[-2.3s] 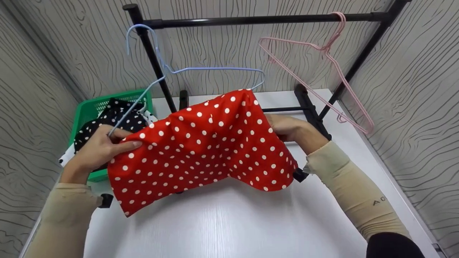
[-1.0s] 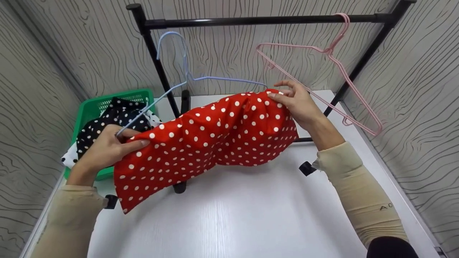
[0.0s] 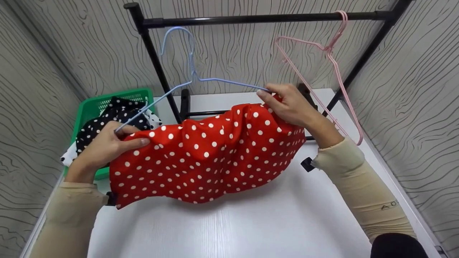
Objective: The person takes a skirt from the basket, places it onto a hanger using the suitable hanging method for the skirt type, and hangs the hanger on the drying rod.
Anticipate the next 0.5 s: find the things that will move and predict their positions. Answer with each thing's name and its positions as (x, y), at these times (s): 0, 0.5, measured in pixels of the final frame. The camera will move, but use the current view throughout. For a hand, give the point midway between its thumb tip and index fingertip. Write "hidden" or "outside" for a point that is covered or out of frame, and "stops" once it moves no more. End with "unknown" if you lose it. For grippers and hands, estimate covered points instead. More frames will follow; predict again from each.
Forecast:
left hand: (155, 148) (155, 136)

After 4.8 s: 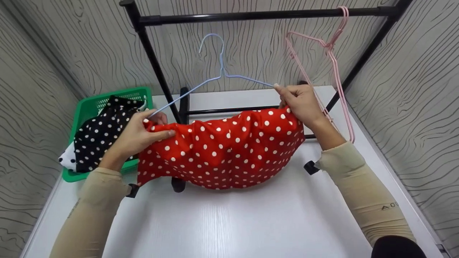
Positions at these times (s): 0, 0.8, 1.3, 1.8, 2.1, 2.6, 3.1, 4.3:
red polka-dot skirt: (224, 150) (223, 150) (226, 157) (219, 165) (221, 160) (219, 159) (228, 161) (258, 114)
light blue wire hanger: (223, 77) (219, 82) (215, 92) (215, 92) (218, 93) (222, 93) (233, 94) (276, 47)
left hand: (176, 130) (166, 134) (183, 145) (175, 150) (170, 150) (171, 150) (184, 141) (270, 101)
right hand: (286, 104) (287, 108) (280, 113) (285, 115) (289, 117) (287, 121) (299, 129) (303, 115)

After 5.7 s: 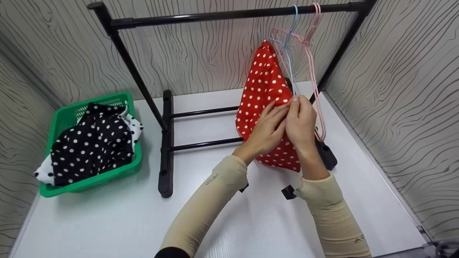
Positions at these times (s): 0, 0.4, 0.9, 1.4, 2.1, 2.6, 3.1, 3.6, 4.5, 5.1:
red polka-dot skirt: (267, 104) (262, 104) (263, 105) (264, 109) (260, 114) stops
black polka-dot skirt: (93, 146) (93, 146) (93, 146) (93, 146) (93, 146) (93, 146) (93, 146) (79, 144) (89, 144) (96, 142)
left hand: (296, 120) (295, 123) (291, 130) (273, 141) (182, 148) (133, 147) (126, 145) (124, 137) unknown
right hand: (297, 108) (294, 108) (295, 108) (299, 103) (238, 121) (179, 135) (147, 148) (139, 157) (139, 142) (166, 156)

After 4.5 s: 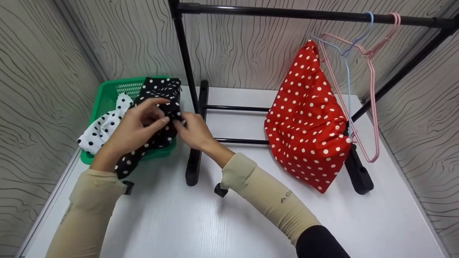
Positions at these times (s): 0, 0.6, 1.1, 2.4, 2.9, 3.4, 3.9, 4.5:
black polka-dot skirt: (152, 122) (153, 120) (143, 113) (168, 120) (170, 124) (153, 136) (136, 142) (132, 134)
right hand: (177, 127) (197, 145) (190, 137) (202, 126) (212, 124) (194, 133) (172, 152) (182, 131)

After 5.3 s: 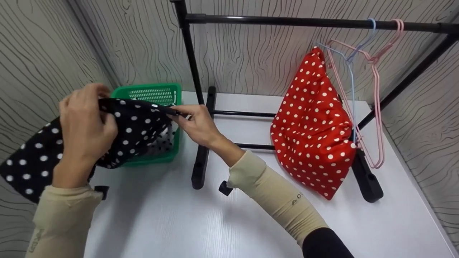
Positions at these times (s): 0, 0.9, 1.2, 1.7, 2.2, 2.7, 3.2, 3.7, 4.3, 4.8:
black polka-dot skirt: (111, 136) (127, 137) (118, 139) (123, 138) (129, 136) (126, 138) (128, 140) (136, 135) (128, 137) (134, 138)
left hand: (119, 110) (167, 107) (178, 128) (166, 147) (168, 155) (172, 160) (179, 152) (179, 141) stops
right hand: (173, 120) (170, 159) (179, 158) (190, 141) (193, 131) (191, 129) (189, 139) (199, 132) (193, 132) (208, 136)

